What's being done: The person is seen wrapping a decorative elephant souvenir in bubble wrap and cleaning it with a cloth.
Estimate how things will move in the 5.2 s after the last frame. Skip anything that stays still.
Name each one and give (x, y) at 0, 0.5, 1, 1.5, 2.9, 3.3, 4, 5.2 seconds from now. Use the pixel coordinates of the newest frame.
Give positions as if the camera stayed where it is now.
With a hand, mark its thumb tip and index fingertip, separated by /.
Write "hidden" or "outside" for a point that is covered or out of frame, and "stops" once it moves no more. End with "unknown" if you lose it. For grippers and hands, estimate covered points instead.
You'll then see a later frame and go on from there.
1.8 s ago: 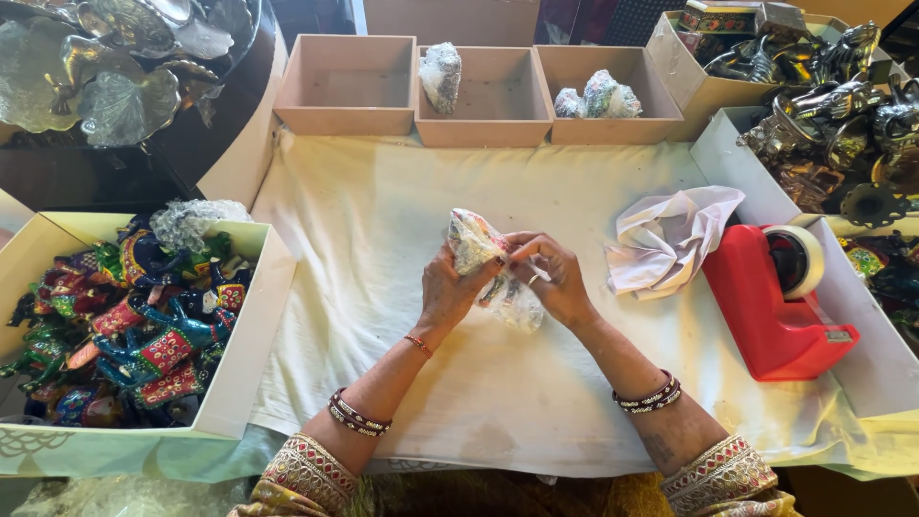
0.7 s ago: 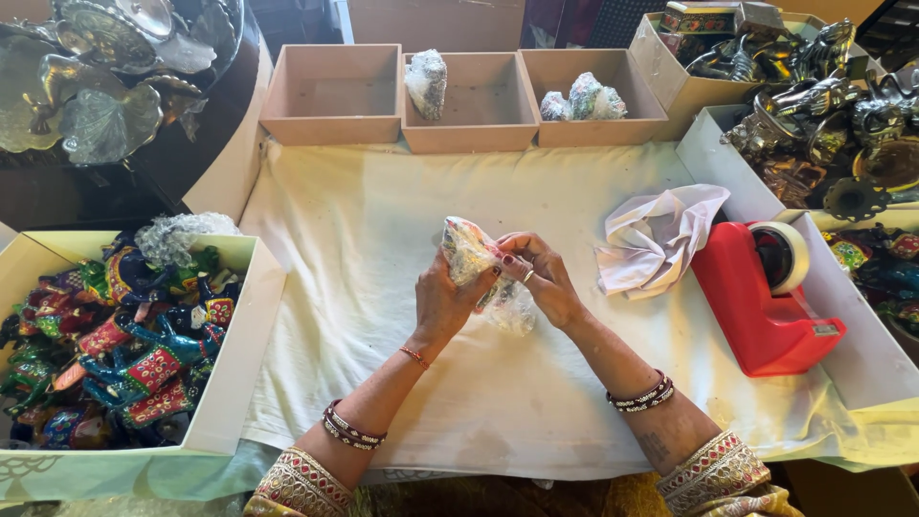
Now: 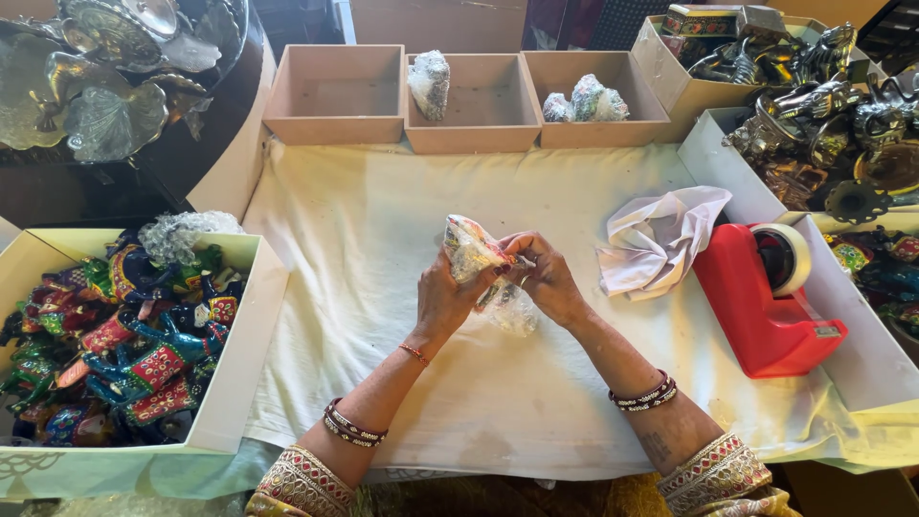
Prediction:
right hand: (502, 272)/(508, 255) (537, 241)/(519, 234) (513, 265)/(512, 256) (575, 221)/(579, 217) (840, 296)/(836, 299) (842, 330)/(847, 314) (848, 343)/(842, 348) (792, 353)/(785, 356)

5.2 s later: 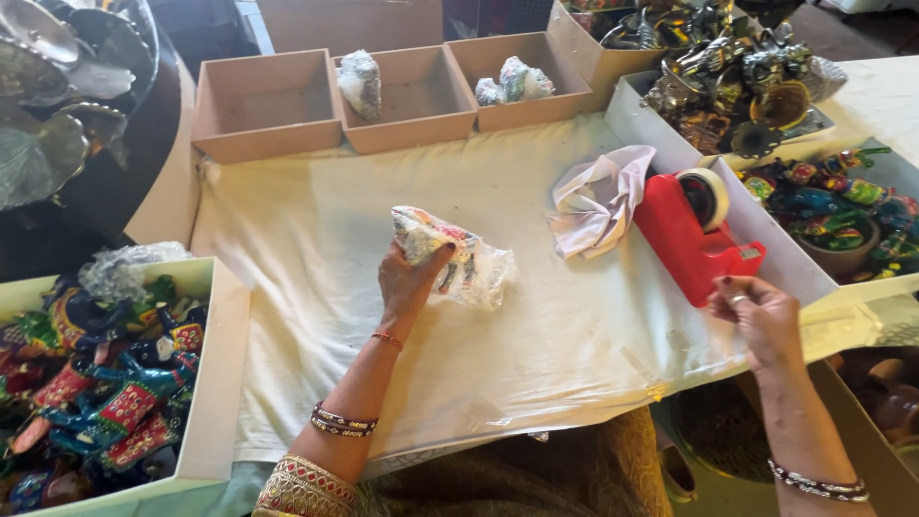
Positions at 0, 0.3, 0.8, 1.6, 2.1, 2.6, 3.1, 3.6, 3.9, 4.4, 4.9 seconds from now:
bubble-wrapped elephant figurine: (451, 256) (451, 254) (448, 252) (447, 248) (449, 251) (432, 242) (426, 233) (455, 222) (477, 217) (468, 240) (458, 246)
left hand: (449, 247)/(428, 235) (450, 247)/(432, 236) (455, 247)/(429, 234) (462, 248)/(434, 232) (458, 251)/(435, 230) (430, 237)/(413, 225) (405, 226)/(390, 217) (432, 241)/(434, 228) (446, 249)/(449, 229) (456, 252)/(455, 239) (457, 260)/(440, 212)
right hand: (724, 281)/(719, 285) (539, 258)/(535, 261) (464, 243)/(470, 248) (467, 250)/(491, 250) (472, 247)/(488, 245) (498, 207)/(495, 209) (469, 243)/(457, 255) (480, 224)/(472, 207) (500, 208)/(493, 195) (475, 233)/(465, 229) (477, 234)/(469, 219)

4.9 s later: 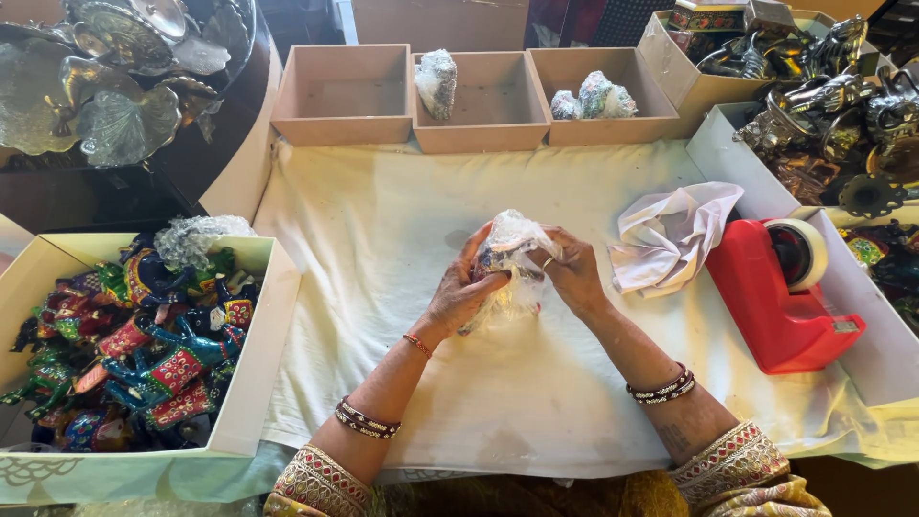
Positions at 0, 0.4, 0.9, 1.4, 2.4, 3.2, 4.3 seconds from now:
bubble-wrapped elephant figurine: (510, 261) (502, 268) (512, 265) (510, 243) (504, 259) (499, 249) (487, 253)
left hand: (507, 277)/(496, 224) (504, 271)/(500, 238) (509, 274)/(503, 244) (502, 267)/(493, 231) (497, 270)/(500, 245) (494, 270)/(485, 229) (490, 258)/(471, 230)
right hand: (532, 251)/(525, 234) (524, 260)/(514, 242) (512, 265)/(536, 232) (518, 269)/(523, 260) (529, 251)/(524, 247) (504, 275)/(499, 261) (513, 258)/(514, 252)

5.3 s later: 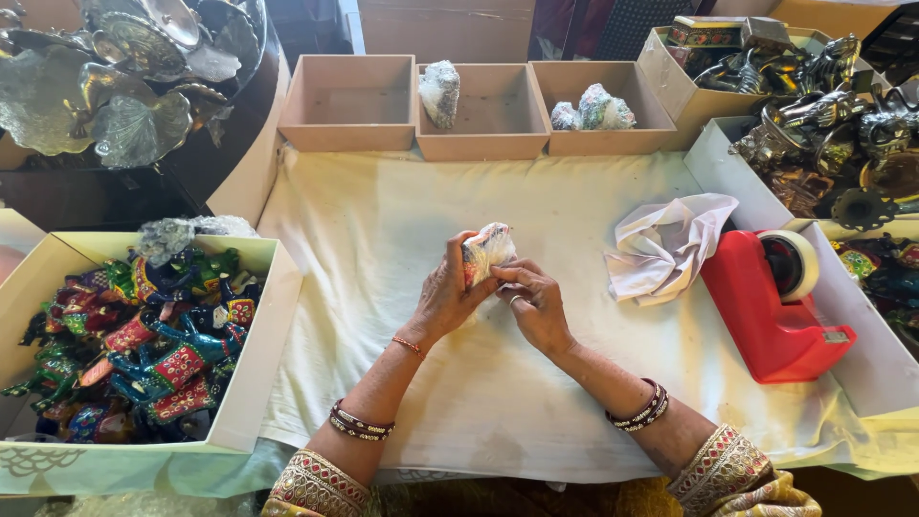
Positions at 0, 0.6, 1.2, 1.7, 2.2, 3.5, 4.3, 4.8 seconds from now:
left hand: (499, 280)/(470, 233) (499, 281)/(483, 238) (501, 285)/(490, 243) (502, 284)/(483, 241) (502, 275)/(478, 246) (499, 277)/(477, 240) (498, 273)/(478, 246) (494, 272)/(471, 240)
right hand: (513, 297)/(490, 272) (528, 265)/(527, 259) (514, 267)/(517, 265) (536, 249)/(548, 218) (514, 260)/(526, 230) (503, 271)/(515, 237) (666, 255)/(662, 246) (850, 298)/(861, 307)

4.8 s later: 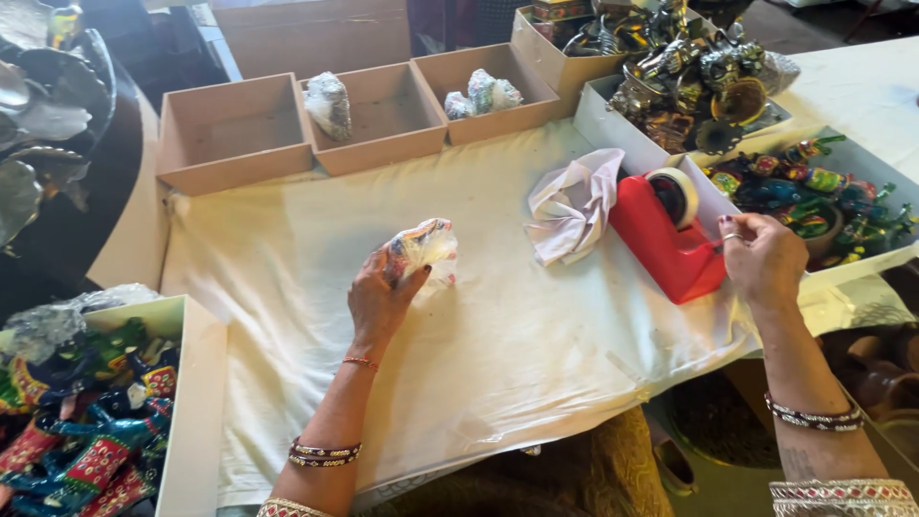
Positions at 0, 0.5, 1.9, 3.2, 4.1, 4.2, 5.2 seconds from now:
bubble-wrapped elephant figurine: (422, 253) (422, 253) (421, 254) (415, 247) (420, 244) (419, 245) (388, 238)
left hand: (426, 268)/(397, 244) (426, 269)/(399, 244) (425, 270)/(397, 243) (419, 266)/(395, 244) (417, 259)/(393, 238) (417, 259)/(394, 238) (370, 248)/(373, 242)
right hand: (726, 217)/(735, 223) (711, 231)/(715, 234) (726, 257)/(735, 255) (422, 262)/(426, 264) (418, 266)/(432, 285) (418, 268)/(431, 287) (424, 259)/(430, 271)

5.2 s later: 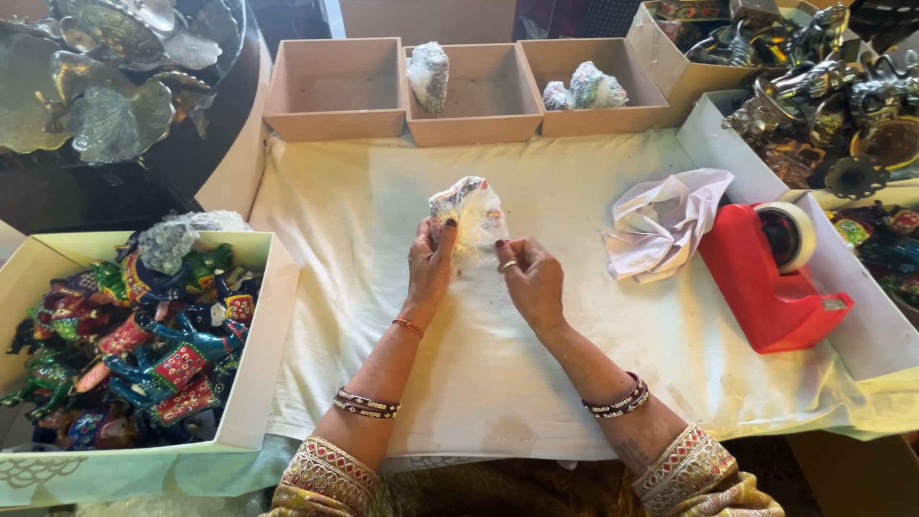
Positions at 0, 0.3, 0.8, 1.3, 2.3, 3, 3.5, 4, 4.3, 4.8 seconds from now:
bubble-wrapped elephant figurine: (468, 217) (476, 218) (490, 226) (465, 217) (468, 214) (482, 220) (477, 229) stops
left hand: (449, 223)/(452, 218) (462, 227)/(461, 219) (491, 244)/(471, 226) (453, 224)/(450, 218) (455, 224)/(451, 217) (482, 242)/(460, 211) (482, 244)/(472, 225) stops
right hand: (501, 244)/(503, 257) (500, 243)/(506, 245) (490, 256)/(497, 259) (526, 228)/(529, 234) (506, 236)/(524, 220) (487, 246)/(502, 225) (501, 237)/(511, 216) (618, 267)/(613, 260) (864, 289)/(861, 289) (826, 282)/(834, 278)

